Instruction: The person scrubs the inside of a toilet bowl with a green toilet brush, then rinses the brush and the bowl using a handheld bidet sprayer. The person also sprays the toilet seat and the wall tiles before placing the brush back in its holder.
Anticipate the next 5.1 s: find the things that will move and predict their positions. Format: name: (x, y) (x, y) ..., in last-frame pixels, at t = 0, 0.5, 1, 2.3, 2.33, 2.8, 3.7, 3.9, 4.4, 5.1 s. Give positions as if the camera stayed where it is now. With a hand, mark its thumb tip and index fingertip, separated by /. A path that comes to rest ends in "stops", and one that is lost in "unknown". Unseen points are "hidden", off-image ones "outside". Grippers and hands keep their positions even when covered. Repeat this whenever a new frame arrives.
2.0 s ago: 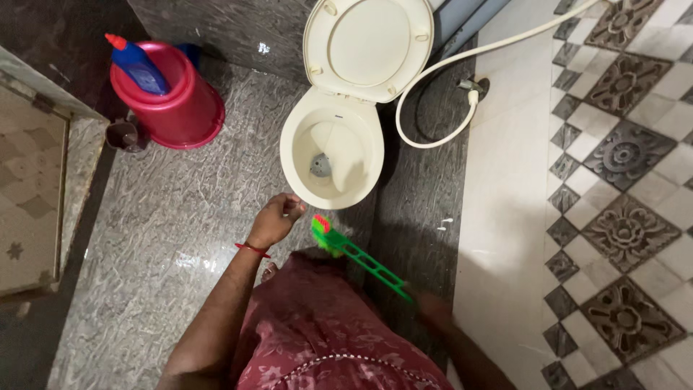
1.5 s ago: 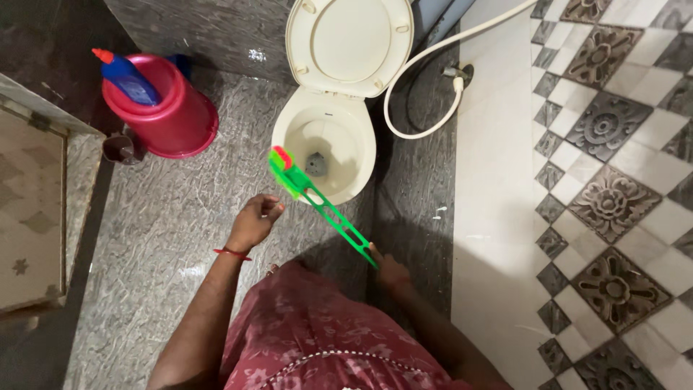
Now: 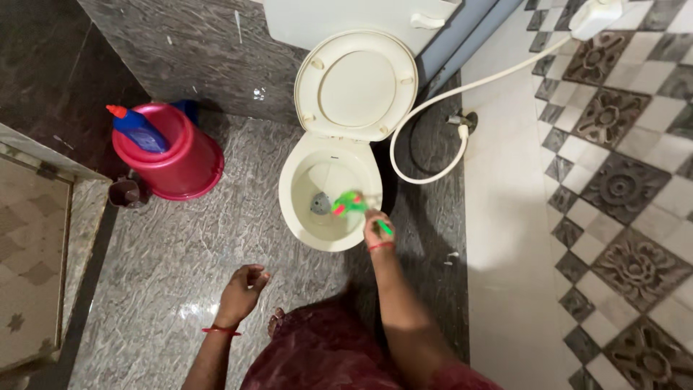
green toilet brush: (363, 210) (349, 246) (352, 182) (351, 181) (353, 185) (350, 191) (360, 198) (373, 198) (390, 185) (387, 184)
white bidet sprayer with hose: hidden outside outside (470, 176) (472, 180) (448, 192) (475, 197) (464, 213) (449, 210) (444, 204)
left hand: (266, 275)/(259, 269) (343, 271)/(342, 230) (360, 161)/(360, 159) (372, 168)/(370, 160) (373, 172)/(370, 163) (364, 169)/(368, 162) (376, 162)/(374, 159) (393, 153)/(387, 149) (417, 134)/(408, 128) (419, 124)/(415, 118)
right hand: (382, 213)/(381, 208) (358, 261)/(359, 265) outside (490, 180)/(476, 179) (491, 183)/(477, 184) (462, 197)/(464, 196) (474, 206)/(489, 202) (456, 224)/(480, 217) (449, 219)/(466, 211) (439, 213)/(455, 208)

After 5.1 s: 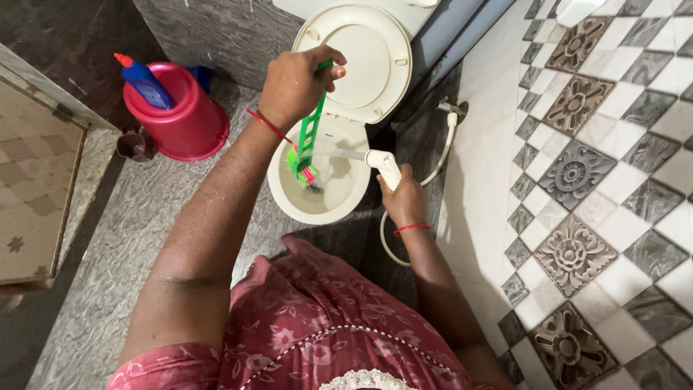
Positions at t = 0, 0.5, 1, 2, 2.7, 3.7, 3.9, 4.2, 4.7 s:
green toilet brush: (311, 126) (284, 131) (217, 163) (214, 164) (300, 177) (258, 134) (252, 134) (253, 132) (279, 141)
white bidet sprayer with hose: (388, 170) (380, 178) (375, 175) (377, 181) (398, 174) (427, 169) (415, 164) (414, 163) (405, 162)
left hand: (343, 67)/(341, 62) (280, 69)/(280, 84) (124, 124)/(143, 144) (132, 123)/(144, 148) (309, 143)/(307, 142) (246, 88)/(241, 80) (246, 90)/(239, 78) (248, 89)/(241, 80) (300, 104)/(299, 94)
right hand: (380, 178)/(397, 175) (374, 184)/(390, 181) (368, 183)/(384, 180) (367, 189)/(386, 182) (382, 178)/(406, 174) (412, 177)/(434, 170) (401, 173)/(424, 169) (399, 170)/(422, 166) (386, 171)/(413, 159)

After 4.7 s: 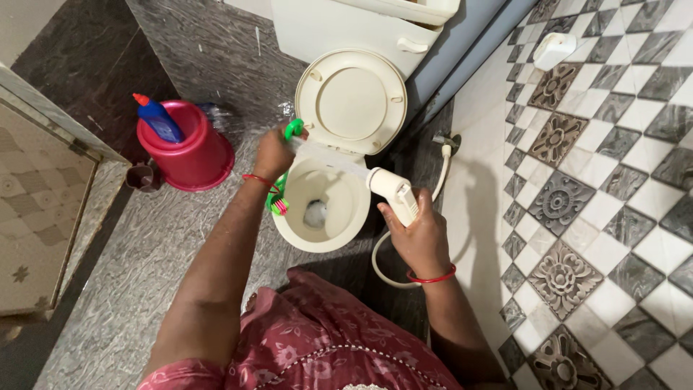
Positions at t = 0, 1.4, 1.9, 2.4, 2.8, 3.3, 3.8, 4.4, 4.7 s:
green toilet brush: (283, 175) (278, 175) (263, 170) (316, 127) (370, 131) (389, 127) (396, 141) stops
white bidet sprayer with hose: (398, 196) (342, 204) (389, 230) (400, 233) (401, 234) (396, 249) (400, 227) (406, 195) (384, 160)
left hand: (302, 142)/(301, 134) (292, 165)/(295, 161) (275, 161)/(276, 159) (324, 122)/(315, 136) (373, 128)/(371, 126) (400, 119)/(391, 124) (402, 133)/(398, 131) (351, 111)/(361, 107) (349, 157)/(357, 161)
right hand: (381, 205)/(406, 193) (335, 213)/(351, 198) (376, 233)/(392, 235) (386, 233)/(408, 235) (387, 230)/(400, 234) (392, 232)/(404, 240) unknown

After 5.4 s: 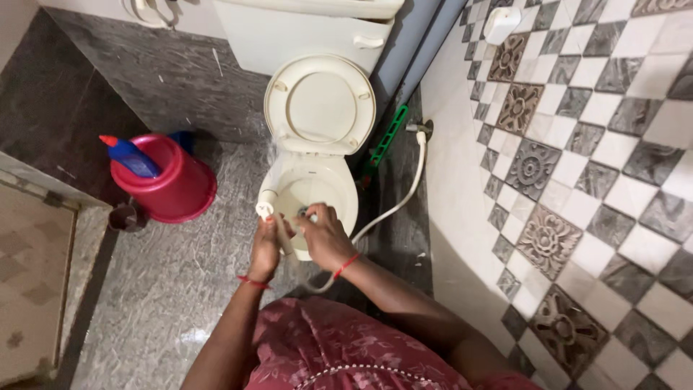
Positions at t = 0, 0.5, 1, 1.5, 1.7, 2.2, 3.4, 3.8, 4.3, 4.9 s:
white bidet sprayer with hose: (272, 219) (325, 262) (298, 296) (302, 300) (304, 303) (334, 336) (396, 251) (365, 258) (290, 310) (270, 339)
left hand: (272, 220)/(283, 217) (326, 264)/(326, 275) (294, 281)/(307, 287) (297, 293)/(309, 304) (305, 300)/(311, 304) (337, 253)/(346, 250) (246, 306)/(253, 297) (230, 308)/(238, 300) (181, 325)/(192, 316) (150, 350)/(162, 341)
right hand: (311, 236)/(298, 220) (321, 200)/(314, 203) (305, 287)/(300, 298) (302, 317)/(309, 299) (308, 317)/(315, 314) (343, 349)/(350, 349) (405, 252)/(394, 269) (374, 264)/(364, 278) (292, 321)/(306, 310) (271, 350)/(287, 338)

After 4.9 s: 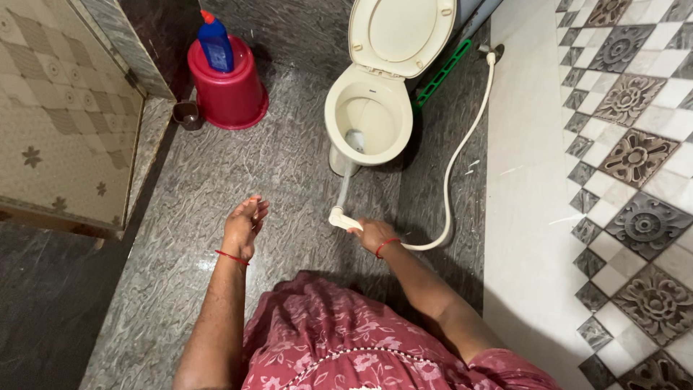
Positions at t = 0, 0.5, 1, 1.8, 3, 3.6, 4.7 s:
white bidet sprayer with hose: (346, 222) (367, 228) (338, 212) (407, 174) (401, 178) (430, 169) (423, 160)
left hand: (253, 201)/(260, 199) (271, 194)/(278, 191) (272, 187)/(279, 186) (284, 168)/(290, 168) (291, 163)/(298, 163) (286, 170)/(293, 170) (285, 179)/(292, 178)
right hand: (349, 229)/(359, 227) (369, 234)/(380, 233) (342, 220)/(352, 219) (409, 183)/(408, 194) (408, 179)/(395, 193) (435, 172)/(418, 186) (434, 169)/(410, 175)

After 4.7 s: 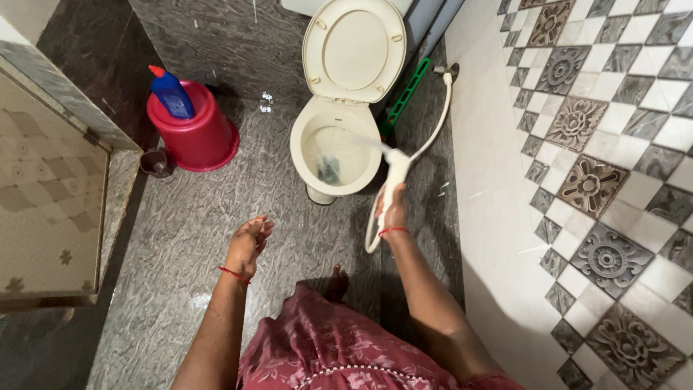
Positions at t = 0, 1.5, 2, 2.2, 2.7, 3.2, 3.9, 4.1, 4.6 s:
white bidet sprayer with hose: (394, 178) (406, 170) (381, 183) (415, 169) (446, 143) (464, 122) (471, 110) (438, 110) (423, 135)
cream toilet seat ring: (354, 49) (354, 49) (354, 49) (354, 49) (354, 49) (354, 49) (354, 49) (354, 49) (352, 66)
left hand: (258, 222)/(266, 218) (247, 223)/(254, 219) (256, 220)/(263, 216) (257, 214)/(263, 210) (305, 161)/(308, 160) (349, 129)/(352, 132) (363, 74)/(365, 79) (370, 45)/(371, 54) (366, 38)/(371, 46)
right hand: (405, 187)/(384, 195) (409, 176)/(399, 191) (391, 188)/(375, 201) (423, 177)/(401, 184) (456, 153)/(431, 154) (477, 135)/(447, 136) (479, 122)/(449, 125) (449, 115)/(424, 123) (435, 135)/(415, 149)

